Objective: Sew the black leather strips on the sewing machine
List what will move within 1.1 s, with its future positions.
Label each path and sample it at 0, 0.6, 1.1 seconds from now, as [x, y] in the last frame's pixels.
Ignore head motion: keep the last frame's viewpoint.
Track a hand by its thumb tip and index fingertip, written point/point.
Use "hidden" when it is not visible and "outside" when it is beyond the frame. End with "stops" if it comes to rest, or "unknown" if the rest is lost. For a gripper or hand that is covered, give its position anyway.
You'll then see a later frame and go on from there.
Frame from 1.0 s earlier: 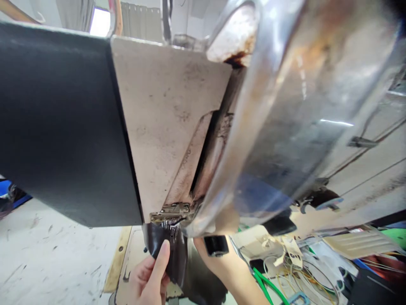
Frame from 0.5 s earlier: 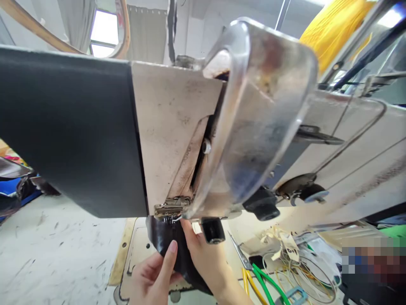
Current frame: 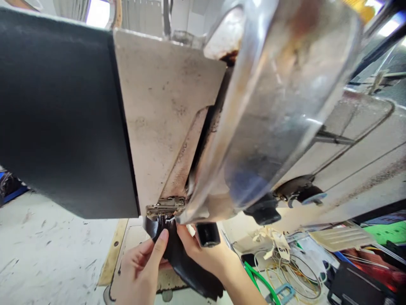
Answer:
black leather piece: [182, 261] [162, 266] [160, 265]
left hand: [169, 236]/[176, 242] [160, 222]/[158, 241] [161, 217]/[155, 238]
right hand: [184, 225]/[177, 232] [178, 241]/[169, 221] [179, 233]/[172, 219]

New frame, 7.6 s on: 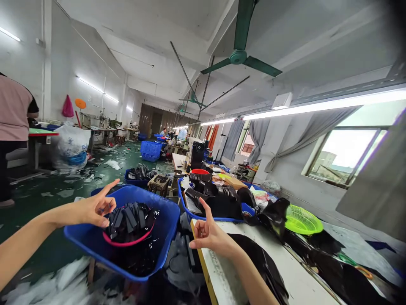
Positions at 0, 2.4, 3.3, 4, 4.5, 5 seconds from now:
right hand: [191, 245]/[202, 202] [184, 238]/[193, 203] [181, 220]/[189, 198] [200, 185]/[199, 200] [199, 187]/[201, 201] [190, 201]/[192, 213]

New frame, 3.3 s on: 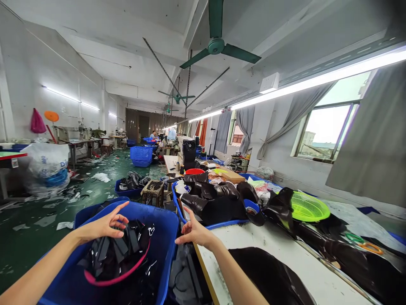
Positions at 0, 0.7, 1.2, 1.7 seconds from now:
left hand: [122, 234]/[126, 204] [129, 187]/[123, 203] [130, 193]/[122, 203] [138, 217]/[127, 230]
right hand: [176, 243]/[184, 208] [194, 193]/[196, 212] [193, 194]/[198, 212] [186, 211]/[190, 227]

